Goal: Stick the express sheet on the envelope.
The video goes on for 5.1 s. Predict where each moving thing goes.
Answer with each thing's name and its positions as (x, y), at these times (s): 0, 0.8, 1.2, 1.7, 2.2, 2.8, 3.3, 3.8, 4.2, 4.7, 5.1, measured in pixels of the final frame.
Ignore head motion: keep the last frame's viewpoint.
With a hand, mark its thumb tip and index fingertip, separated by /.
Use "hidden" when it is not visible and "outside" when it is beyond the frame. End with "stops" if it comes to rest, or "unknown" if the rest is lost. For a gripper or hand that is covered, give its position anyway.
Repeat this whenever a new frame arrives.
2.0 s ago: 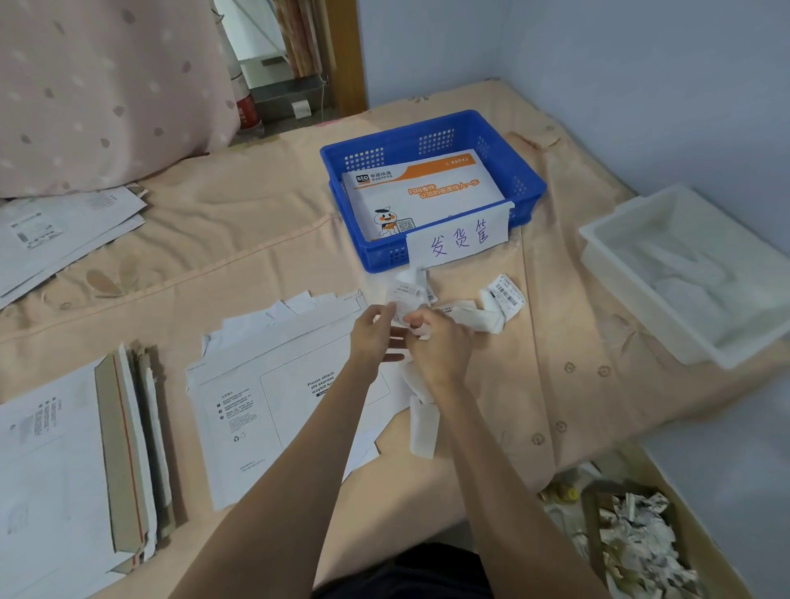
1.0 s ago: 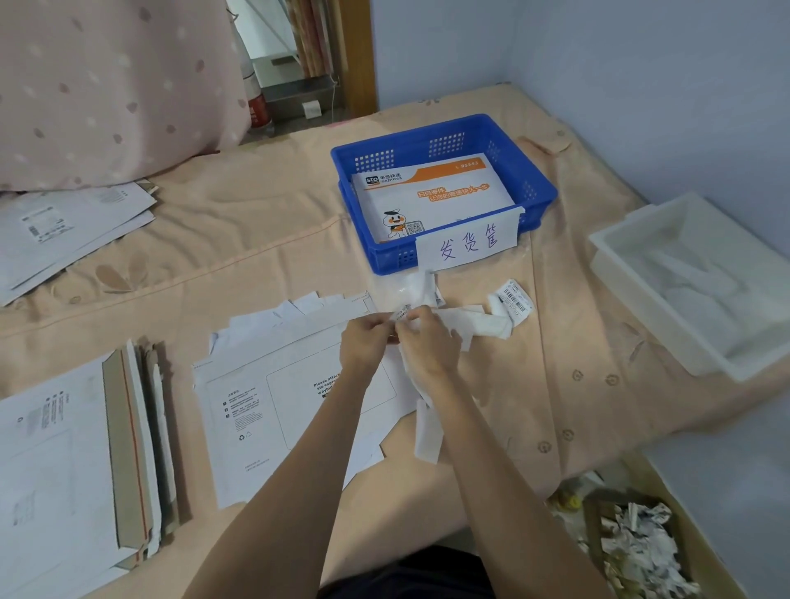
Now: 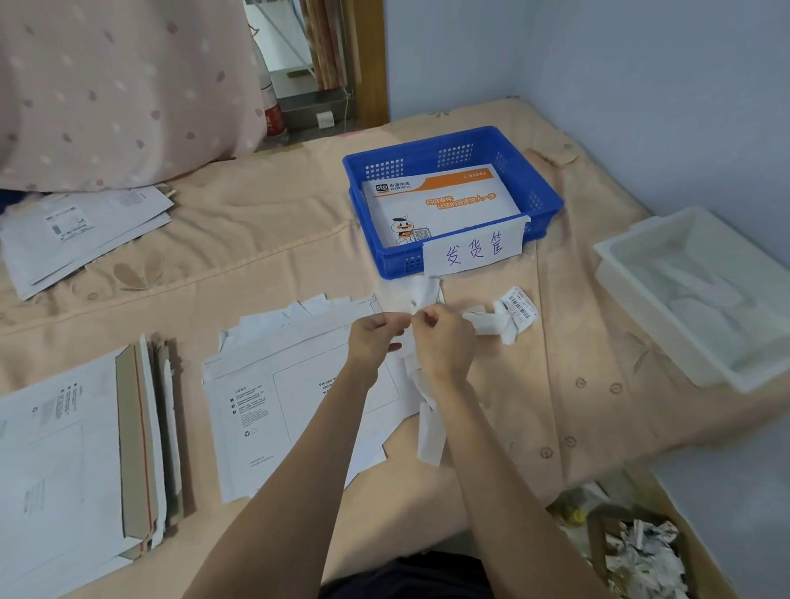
white shipping label with barcode: (413, 325) (418, 320) (408, 320) (407, 326) (411, 326) (407, 329) stops
left hand: (405, 320)/(410, 320) (404, 319)/(414, 321) (397, 318)/(402, 321) (403, 314)/(401, 327) (397, 315)/(392, 328) (402, 315)/(400, 319) (405, 318)/(406, 320) (392, 328)/(394, 328) (396, 320)/(397, 326) (383, 317)/(389, 324) (377, 321)/(383, 330)
right hand: (420, 309)/(418, 316) (432, 316)/(423, 318) (412, 314)/(415, 314) (409, 318)/(412, 324) (416, 328)/(417, 324) (414, 315)/(410, 316) (416, 317)/(411, 315) (412, 325)/(409, 323) (406, 317)/(402, 318) (412, 315)/(410, 315) (408, 323)/(407, 311)

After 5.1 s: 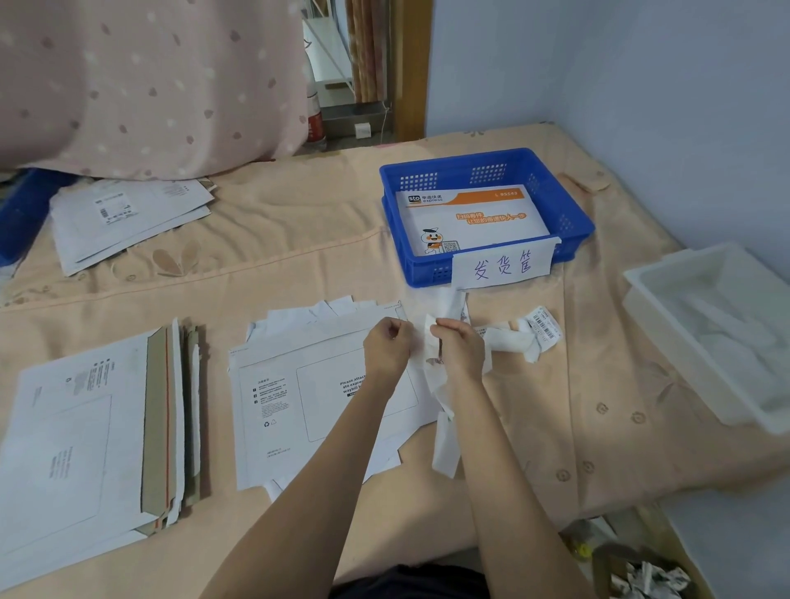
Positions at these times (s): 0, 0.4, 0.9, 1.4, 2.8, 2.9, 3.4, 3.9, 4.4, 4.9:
white shipping label with barcode: (431, 338) (423, 332) (426, 319) (421, 329) (421, 329) (423, 333) (423, 330) (420, 340) (430, 335) (422, 337)
translucent white label backing paper: hidden hidden hidden (413, 327) (403, 330) (401, 335) (395, 327) (395, 328) (403, 334) (396, 338)
left hand: (405, 326)/(410, 335) (407, 313)/(413, 328) (416, 305)/(421, 337) (406, 306)/(425, 322) (386, 314)/(381, 335) (382, 318)/(382, 338) (376, 294)/(395, 315) (388, 322)/(398, 339) (398, 329)/(406, 338) (387, 321)/(389, 330)
right hand: (436, 330)/(436, 318) (433, 319)/(431, 325) (432, 312)/(430, 318) (429, 316)/(430, 318) (433, 318)/(427, 333) (436, 320)/(429, 326) (415, 318)/(419, 325) (415, 331)/(417, 335) (439, 313)/(433, 325) (435, 326)/(431, 327)

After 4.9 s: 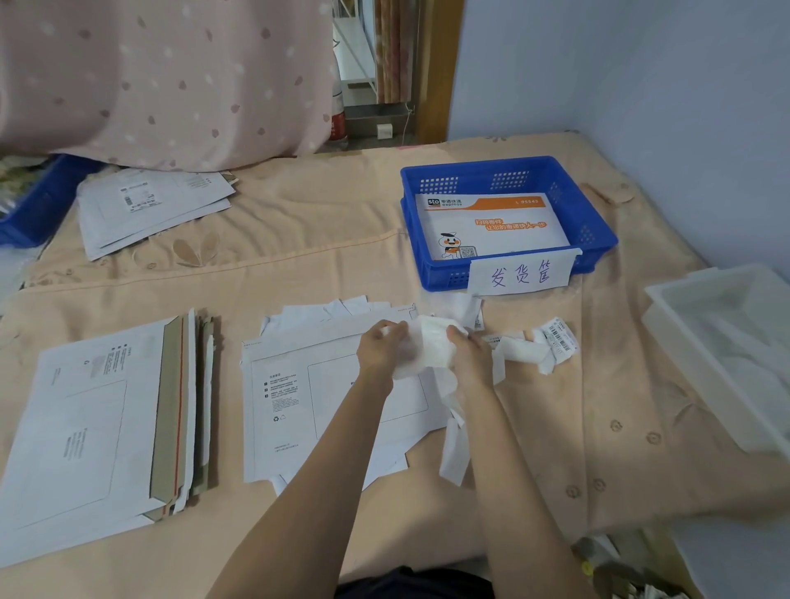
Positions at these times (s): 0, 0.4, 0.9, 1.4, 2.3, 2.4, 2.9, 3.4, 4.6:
white shipping label with barcode: (437, 342) (437, 345) (444, 338) (432, 329) (449, 321) (452, 320) (449, 327) (448, 315) (444, 322)
translucent white label backing paper: (410, 342) (408, 345) (417, 319) (395, 319) (405, 315) (410, 319) (402, 324) (397, 324) (392, 310)
left hand: (402, 324)/(404, 333) (399, 322)/(401, 331) (417, 327)/(428, 344) (383, 322)/(397, 332) (400, 322)/(413, 327) (405, 320)/(414, 321) (400, 318)/(401, 327) (388, 306)/(393, 323) (397, 318)/(410, 323)
right hand: (450, 332)/(446, 333) (440, 319)/(442, 330) (436, 332)/(444, 333) (449, 315)/(431, 330) (448, 311)/(439, 324) (435, 318)/(438, 328) (434, 319)/(440, 328) (418, 320)/(424, 318) (444, 306)/(443, 322)

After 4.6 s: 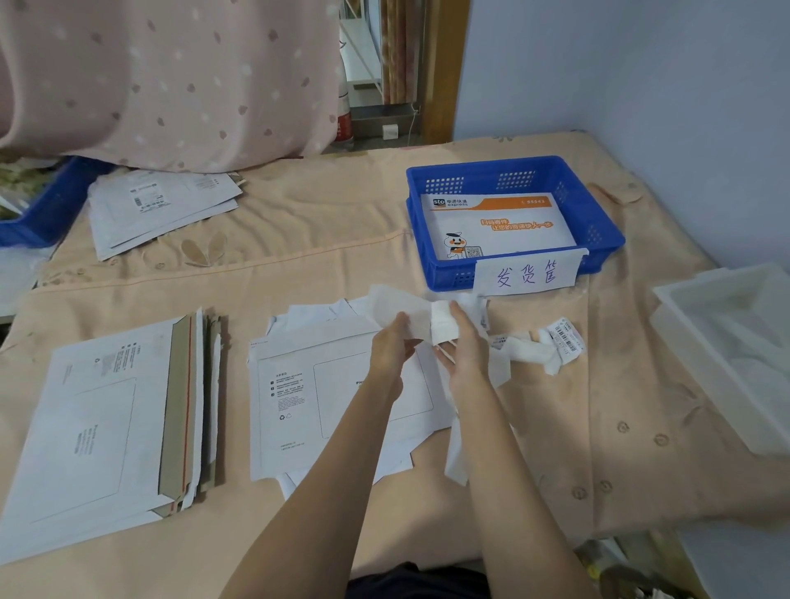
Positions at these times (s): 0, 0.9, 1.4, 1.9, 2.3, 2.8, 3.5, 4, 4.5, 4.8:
white shipping label with barcode: (449, 321) (472, 330) (558, 361) (548, 341) (440, 332) (376, 366) (378, 355) (374, 372) stops
translucent white label backing paper: (397, 310) (404, 323) (381, 315) (472, 351) stops
left hand: (403, 317)/(415, 322) (406, 329)/(427, 327) (390, 315)/(400, 316) (450, 324)/(435, 329) (410, 346)/(414, 345) (358, 368)/(349, 366) (348, 360)/(350, 368) (354, 365)/(337, 359) (348, 369)/(351, 360) (349, 370)/(351, 358)
right hand: (449, 305)/(448, 321) (464, 328)/(463, 334) (544, 358)/(540, 364) (538, 339)/(542, 344) (427, 351)/(436, 336) (397, 355)/(395, 350) (389, 338)/(389, 347) (378, 360)/(374, 362) (387, 368)/(375, 352) (390, 365)/(376, 349)

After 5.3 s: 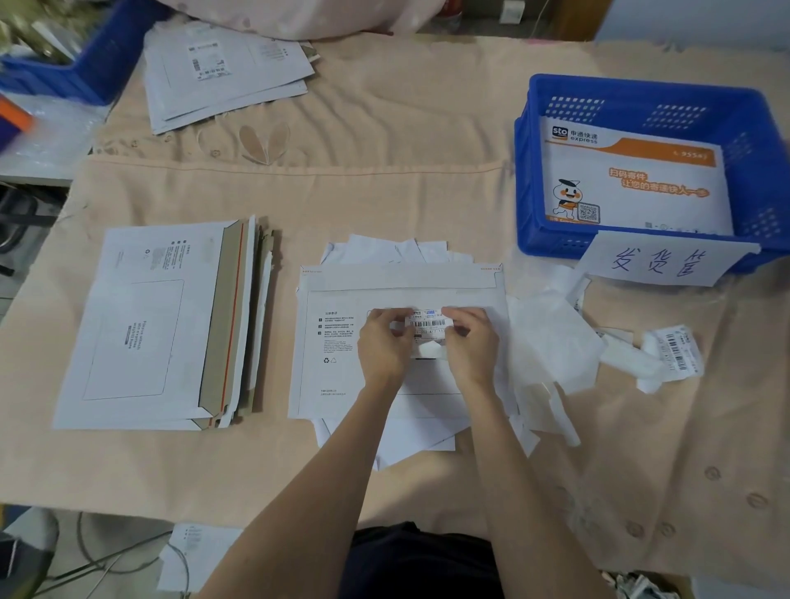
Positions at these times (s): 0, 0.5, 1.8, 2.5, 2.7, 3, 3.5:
white shipping label with barcode: (428, 332) (428, 331) (429, 337) (431, 351) stops
left hand: (407, 325)/(413, 311) (408, 325)/(414, 308) (413, 350)/(412, 310) (414, 387)/(409, 310) (410, 391)/(409, 311) (419, 391)/(407, 311) (411, 392)/(410, 309)
right hand: (456, 335)/(441, 311) (453, 334)/(440, 310) (445, 349)/(463, 330) (445, 392)/(456, 353) (459, 390)/(456, 354) (442, 395)/(451, 351) (450, 389)/(452, 311)

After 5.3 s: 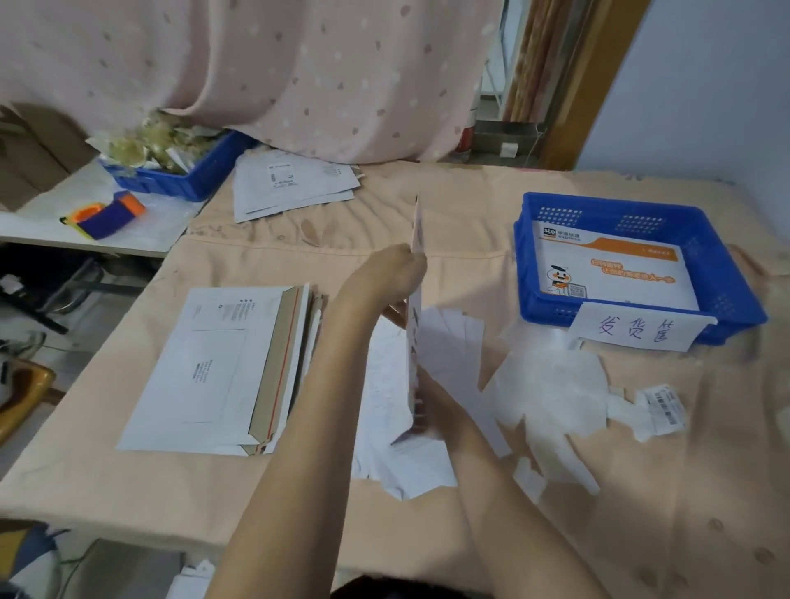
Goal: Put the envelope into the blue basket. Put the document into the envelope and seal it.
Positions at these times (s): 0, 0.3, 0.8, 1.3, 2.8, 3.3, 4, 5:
white and orange STO express envelope: (413, 321) (359, 311) (438, 360) (631, 267) (606, 274) stops
left hand: (415, 257)/(424, 268) (348, 258)/(355, 265) (374, 348)/(340, 326) (569, 261)/(526, 218) (562, 279)/(548, 249) (551, 241)/(542, 224) (390, 322)/(378, 309) (260, 377)/(252, 358)
right hand: (410, 365)/(393, 391) (411, 364)/(409, 393) (519, 376)/(555, 396) (701, 291)/(737, 302) (647, 297)/(690, 295) (631, 244)/(631, 238) (444, 321)/(445, 307) (278, 371)/(295, 359)

